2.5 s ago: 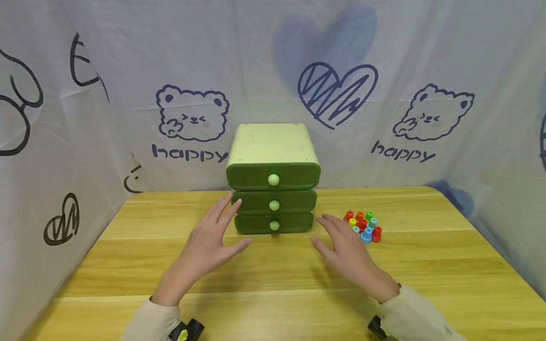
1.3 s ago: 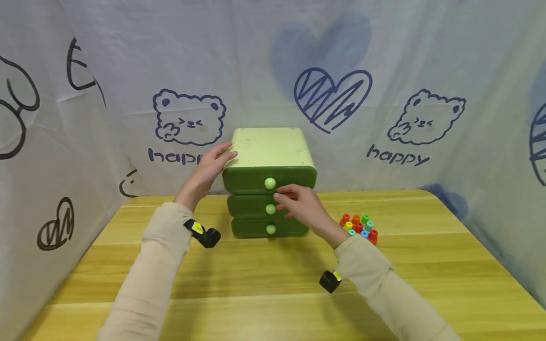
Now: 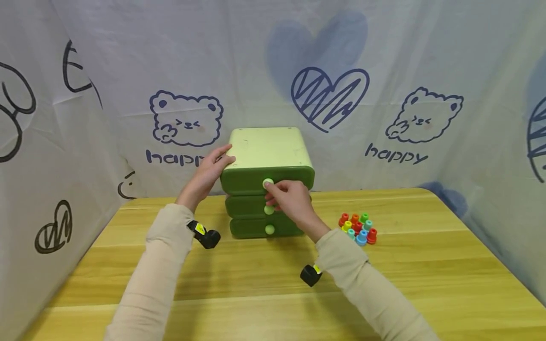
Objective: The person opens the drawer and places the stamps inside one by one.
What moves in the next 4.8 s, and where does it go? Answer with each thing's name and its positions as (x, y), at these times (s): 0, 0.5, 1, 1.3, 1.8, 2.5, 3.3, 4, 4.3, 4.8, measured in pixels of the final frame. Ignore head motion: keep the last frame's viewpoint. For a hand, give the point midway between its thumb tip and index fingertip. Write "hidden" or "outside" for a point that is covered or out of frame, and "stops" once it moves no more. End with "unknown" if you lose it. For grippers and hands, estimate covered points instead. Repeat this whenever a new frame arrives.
green drawer with round knob: (268, 179) (267, 180) (267, 183) (268, 185) (268, 190) (268, 197) (268, 205) (269, 207) (270, 209) (270, 212)
right hand: (263, 188) (263, 189) (264, 193) (265, 198) (265, 204) (266, 212) (265, 224) (266, 227) (266, 229) (267, 243)

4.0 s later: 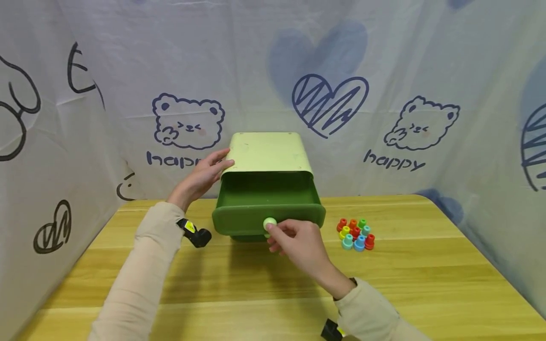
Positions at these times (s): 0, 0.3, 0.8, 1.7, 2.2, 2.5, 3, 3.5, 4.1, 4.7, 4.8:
red stamp: (369, 242) (369, 242) (369, 242) (369, 242) (369, 242) (369, 242) (370, 241) (372, 239) (371, 218) (349, 192) (347, 187)
right hand: (265, 229) (265, 232) (266, 246) (327, 242) (352, 231) (362, 232) (362, 235) (363, 234) (362, 213) (343, 189) (341, 185)

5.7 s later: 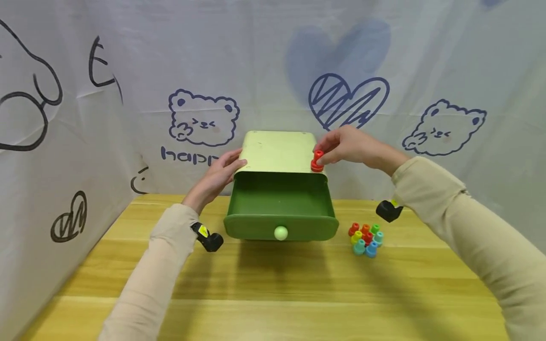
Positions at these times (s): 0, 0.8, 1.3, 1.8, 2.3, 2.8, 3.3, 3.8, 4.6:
red stamp: (317, 161) (274, 191) (271, 201) (271, 206) stops
right hand: (312, 160) (271, 188) (268, 199) (268, 203) (268, 200) (283, 190) (317, 181) (352, 182) (369, 228)

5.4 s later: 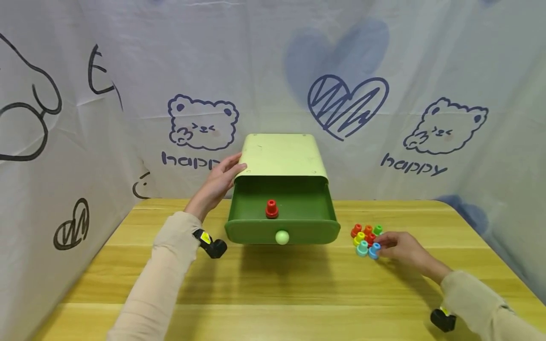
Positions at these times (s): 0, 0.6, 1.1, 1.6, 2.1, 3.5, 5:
blue stamp: (375, 251) (374, 253) (375, 242) (370, 223) (359, 213) (334, 181) (290, 212)
right hand: (368, 245) (367, 248) (369, 236) (361, 216) (351, 208) (328, 181) (289, 209)

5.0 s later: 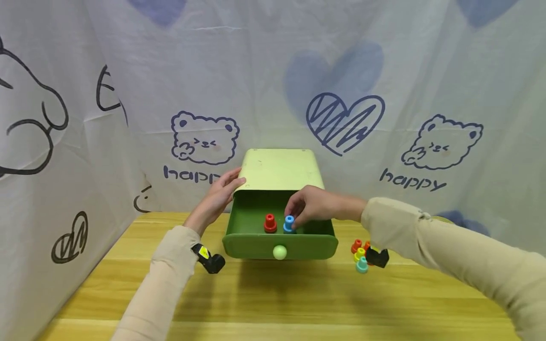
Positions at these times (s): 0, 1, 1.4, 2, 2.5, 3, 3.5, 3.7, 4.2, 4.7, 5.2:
mint teal stamp: (362, 265) (362, 265) (362, 265) (362, 265) (362, 265) (362, 265) (362, 265) (363, 265) (361, 267) (361, 268) (361, 252)
right hand: (288, 221) (285, 214) (295, 207) (331, 202) (346, 227) (357, 246) (358, 254) (357, 256) (354, 260) (354, 260) (353, 245)

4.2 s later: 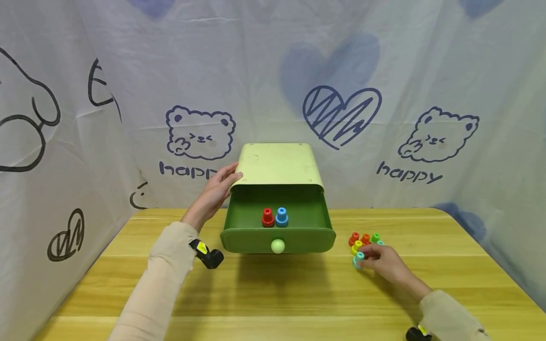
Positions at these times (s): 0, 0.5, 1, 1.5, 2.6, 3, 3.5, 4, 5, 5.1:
mint teal stamp: (358, 260) (358, 261) (358, 246) (354, 232) (343, 189) (335, 187) (320, 189) (304, 212) (293, 216) (293, 216)
right hand: (351, 253) (351, 254) (350, 238) (347, 226) (338, 189) (329, 187) (317, 189) (303, 209) (291, 211) (291, 211)

